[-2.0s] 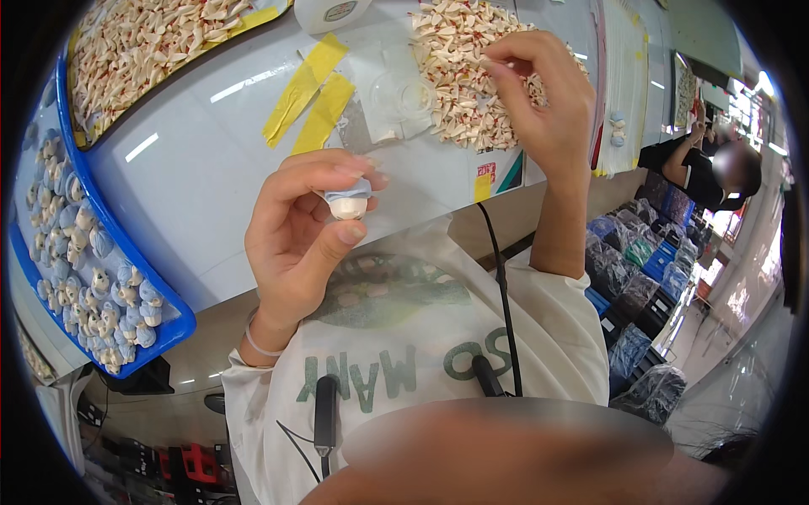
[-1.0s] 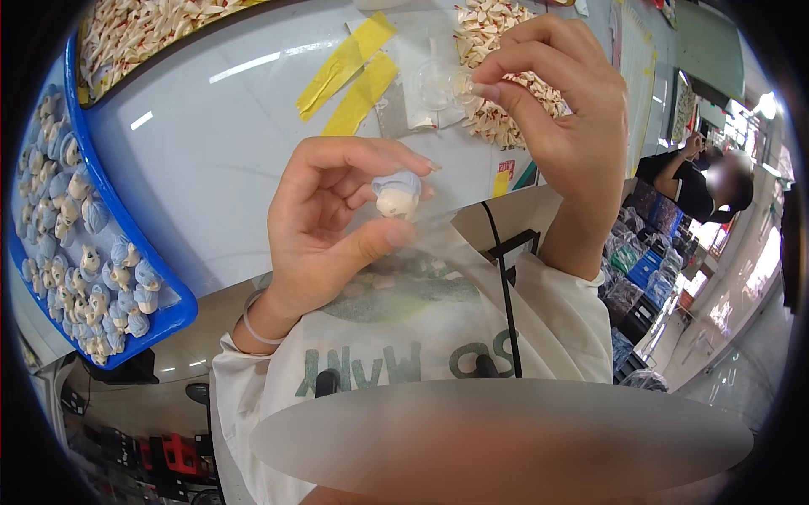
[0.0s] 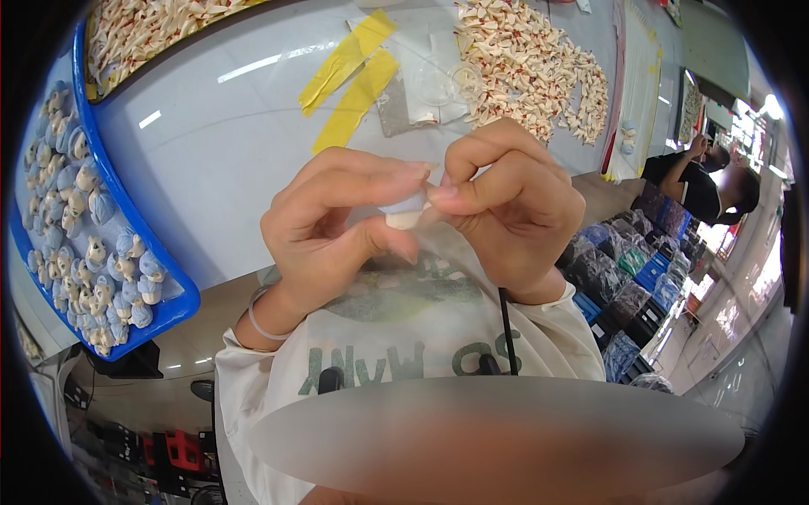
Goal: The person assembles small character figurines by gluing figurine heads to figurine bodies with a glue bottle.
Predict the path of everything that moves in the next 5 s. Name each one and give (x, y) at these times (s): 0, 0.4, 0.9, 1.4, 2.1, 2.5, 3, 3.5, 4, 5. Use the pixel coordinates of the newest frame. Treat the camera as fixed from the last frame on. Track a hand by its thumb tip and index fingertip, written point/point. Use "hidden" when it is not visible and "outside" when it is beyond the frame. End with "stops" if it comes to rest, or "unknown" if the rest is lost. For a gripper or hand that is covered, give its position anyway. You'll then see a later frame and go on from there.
blue-haired figurine head: (403, 208) (417, 220) (635, 145) stops
blue-haired figurine head: hidden hidden hidden (110, 260) (304, 247) (376, 181) (373, 189) (367, 196) (366, 181) (387, 209)
small cream figurine part: hidden hidden hidden (584, 87) (603, 91) (582, 103) (510, 70) (478, 84) (468, 86) (401, 209)
left hand: (415, 246)/(402, 177) (428, 256)/(417, 192) (92, 282)/(62, 253) (116, 254)/(102, 239) (312, 278)/(283, 211) (368, 225)/(360, 145) (383, 234)/(376, 155) (385, 232)/(384, 159) (368, 230)/(366, 150) (382, 211)/(385, 180)
right hand: (431, 199)/(444, 200) (430, 236)/(450, 155) (631, 142)/(636, 127) (593, 101)/(594, 88) (608, 103)/(611, 93) (596, 112)/(598, 95) (529, 75)/(527, 64) (501, 83)/(498, 67) (491, 87)/(494, 75) (417, 200)/(431, 191)

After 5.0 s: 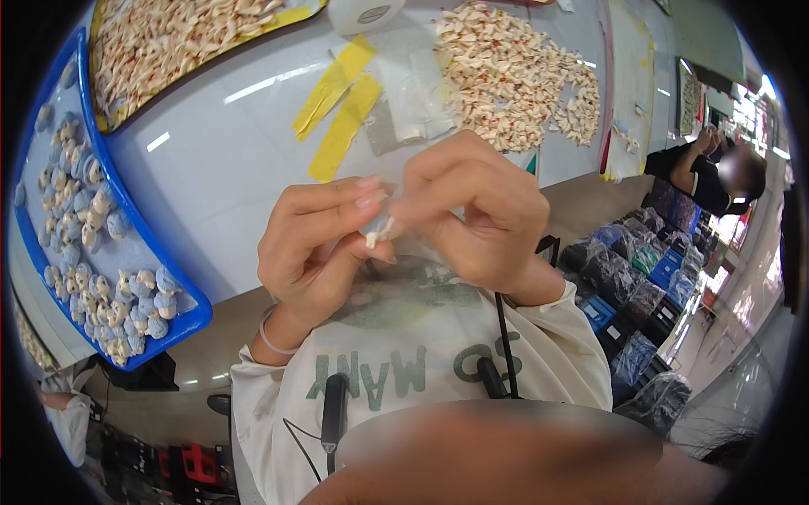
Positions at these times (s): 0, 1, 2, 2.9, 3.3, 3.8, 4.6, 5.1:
blue-haired figurine head: (377, 225) (337, 190) (333, 196) (346, 206) (364, 215) (365, 229) (640, 136) (639, 146)
small cream figurine part: (388, 225) (310, 204) (308, 202) hidden hidden hidden hidden hidden
small cream figurine part: hidden (533, 78) (510, 103) (437, 99) (388, 215) (388, 220) hidden hidden
left hand: (374, 227)/(372, 199) (364, 226)/(317, 177) (355, 226)/(313, 182) (356, 247)/(335, 180) (375, 252)/(353, 187) (379, 253)/(355, 209) (129, 287)/(99, 248) (117, 282)/(104, 270)
right hand: (404, 215)/(413, 207) (542, 88)/(544, 79) (522, 101)/(523, 88) (462, 105)/(464, 91) (403, 218)/(406, 201) (392, 231)/(407, 199) (630, 135)/(636, 117) (571, 107)/(574, 101)

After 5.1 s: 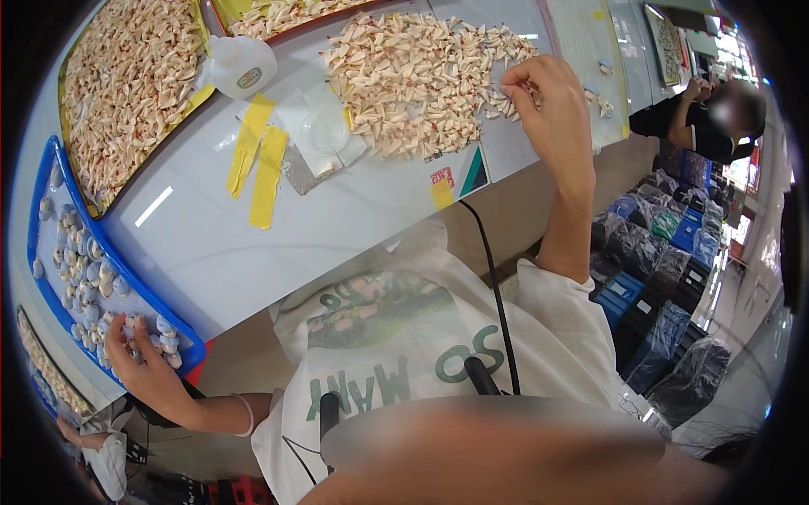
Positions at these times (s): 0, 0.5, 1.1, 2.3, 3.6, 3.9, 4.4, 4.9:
blue-haired figurine head: (130, 333) (185, 321) (302, 239) (294, 239) (301, 243) (298, 246) (301, 244) (294, 252)
small cream figurine part: hidden hidden hidden (511, 91) (428, 113) (383, 113) (345, 122) (310, 258)
left hand: (130, 328)/(119, 319) (193, 354)/(163, 332) (315, 259)/(301, 233) (302, 262)/(294, 227) (320, 267)/(303, 218) (322, 272)/(298, 221) (328, 274)/(300, 222) (329, 277)/(291, 229)
right hand: (515, 86)/(516, 78) (522, 87)/(523, 82) (523, 87)/(523, 79) (521, 88)/(521, 76) (437, 115)/(434, 94) (395, 109)/(386, 91) (364, 117)/(351, 104) (318, 260)/(315, 234)

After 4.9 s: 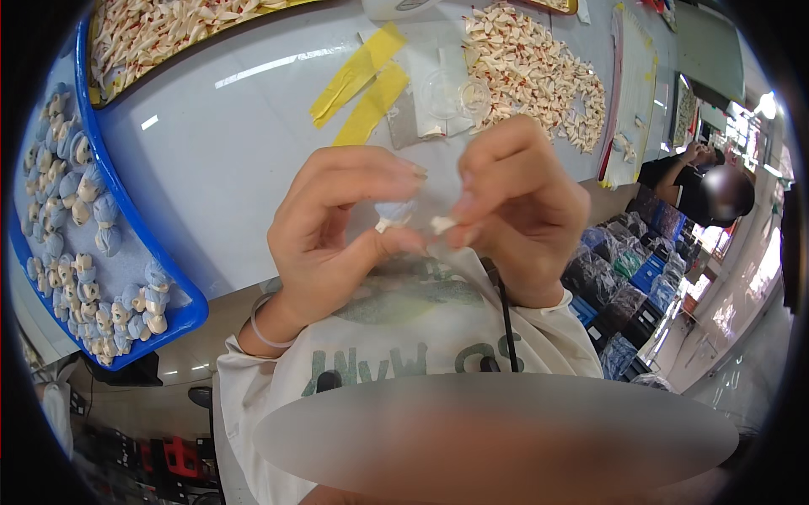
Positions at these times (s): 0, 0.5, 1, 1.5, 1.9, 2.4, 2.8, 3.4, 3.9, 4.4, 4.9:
blue-haired figurine head: (394, 212) (398, 224) (388, 196) (383, 186) (384, 190) (379, 190) (389, 199) (391, 197) (388, 215) (390, 212) (628, 143)
small cream figurine part: (441, 225) (418, 216) (401, 195) (392, 189) (391, 198) hidden hidden hidden hidden hidden hidden
small cream figurine part: hidden hidden hidden hidden (548, 77) (553, 84) (519, 83) (471, 96) (416, 214) (416, 205) hidden
left hand: (423, 248)/(407, 185) (406, 225)/(405, 197) (412, 217)/(399, 169) (407, 211)/(386, 159) (405, 218)/(390, 160) (400, 231)/(380, 175) (400, 237)/(393, 171) (406, 240)/(396, 167) (405, 259)/(383, 182) (410, 255)/(387, 189) (217, 330)/(158, 305)
right hand: (443, 228)/(467, 200) (422, 215)/(433, 213) (543, 107)/(550, 92) (544, 90)/(547, 83) (560, 94)/(559, 80) (570, 88)/(568, 79) (539, 89)/(536, 76) (498, 94)/(499, 87) (428, 214)/(436, 199) (427, 214)/(445, 194) (621, 141)/(625, 127)

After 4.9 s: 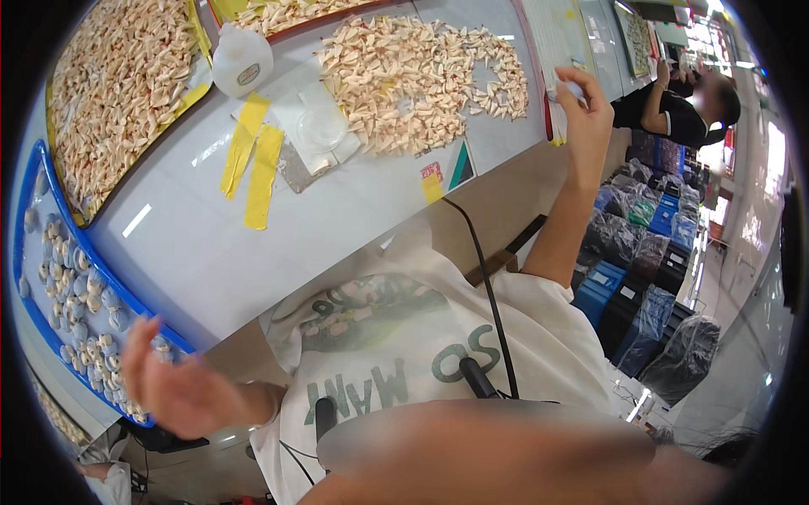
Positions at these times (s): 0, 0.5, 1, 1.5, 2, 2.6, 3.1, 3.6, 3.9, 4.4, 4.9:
blue-haired figurine head: hidden hidden (106, 346) (264, 245) (293, 236) (284, 249) (292, 235) (295, 237) (298, 242) (307, 255) (288, 245)
small cream figurine part: hidden hidden (492, 93) (480, 109) (405, 91) (339, 119) (353, 218) (350, 216) (338, 230) (312, 250) (300, 241)
left hand: (189, 356)/(147, 342) (132, 336)/(116, 305) (112, 336)/(100, 326) (279, 268)/(255, 230) (304, 254)/(285, 207) (303, 278)/(284, 228) (299, 258)/(291, 214) (320, 253)/(295, 213) (313, 248)/(294, 213) (315, 253)/(291, 229) (319, 245)/(288, 221)
right hand: (556, 93)/(556, 78) (547, 90)/(547, 73) (507, 94)/(511, 87) (495, 111)/(493, 91) (412, 94)/(409, 78) (354, 113)/(347, 97) (355, 228)/(358, 196) (354, 226)/(357, 200) (342, 238)/(344, 211) (317, 248)/(315, 234) (400, 160)/(404, 139)

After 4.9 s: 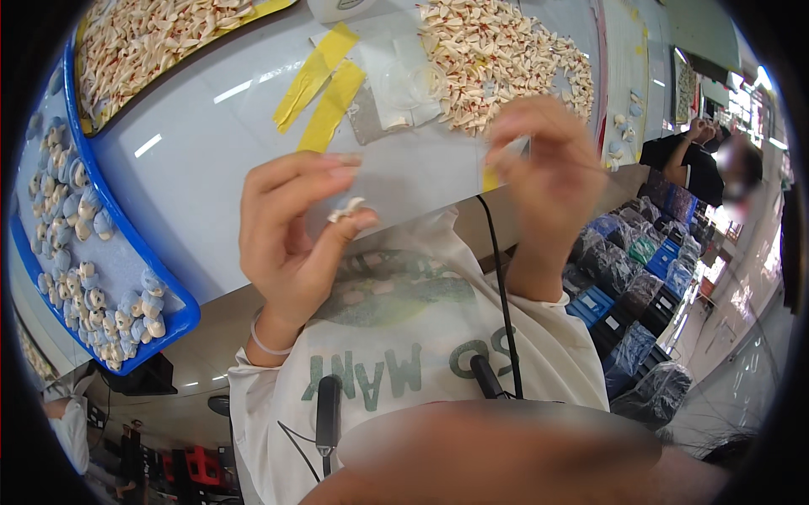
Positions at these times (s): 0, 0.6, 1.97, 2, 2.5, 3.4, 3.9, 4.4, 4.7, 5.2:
blue-haired figurine head: (339, 205) (336, 185) (347, 206) (349, 207) (340, 209) (349, 218) (625, 126) hidden hidden hidden
small cream figurine part: (354, 203) (347, 188) hidden hidden hidden hidden hidden hidden hidden hidden
small cream figurine part: hidden (515, 66) (432, 81) (435, 83) (396, 197) (374, 213) hidden hidden hidden hidden
left hand: (370, 211)/(351, 177) (364, 207)/(320, 165) (365, 236)/(347, 176) (368, 238)/(350, 179) (368, 251)/(335, 183) (380, 260)/(341, 192) (124, 334)/(97, 318) (123, 277)/(115, 243) (153, 311)/(146, 287) (128, 295)/(112, 273)
right hand: (484, 142)/(498, 122) (529, 69)/(527, 62) (466, 79)/(464, 67) (466, 80)/(464, 67) (407, 200)/(422, 161) (386, 233)/(398, 164) (621, 115)/(623, 103) (591, 109)/(592, 89) (570, 100)/(572, 95) (594, 101)/(596, 87)

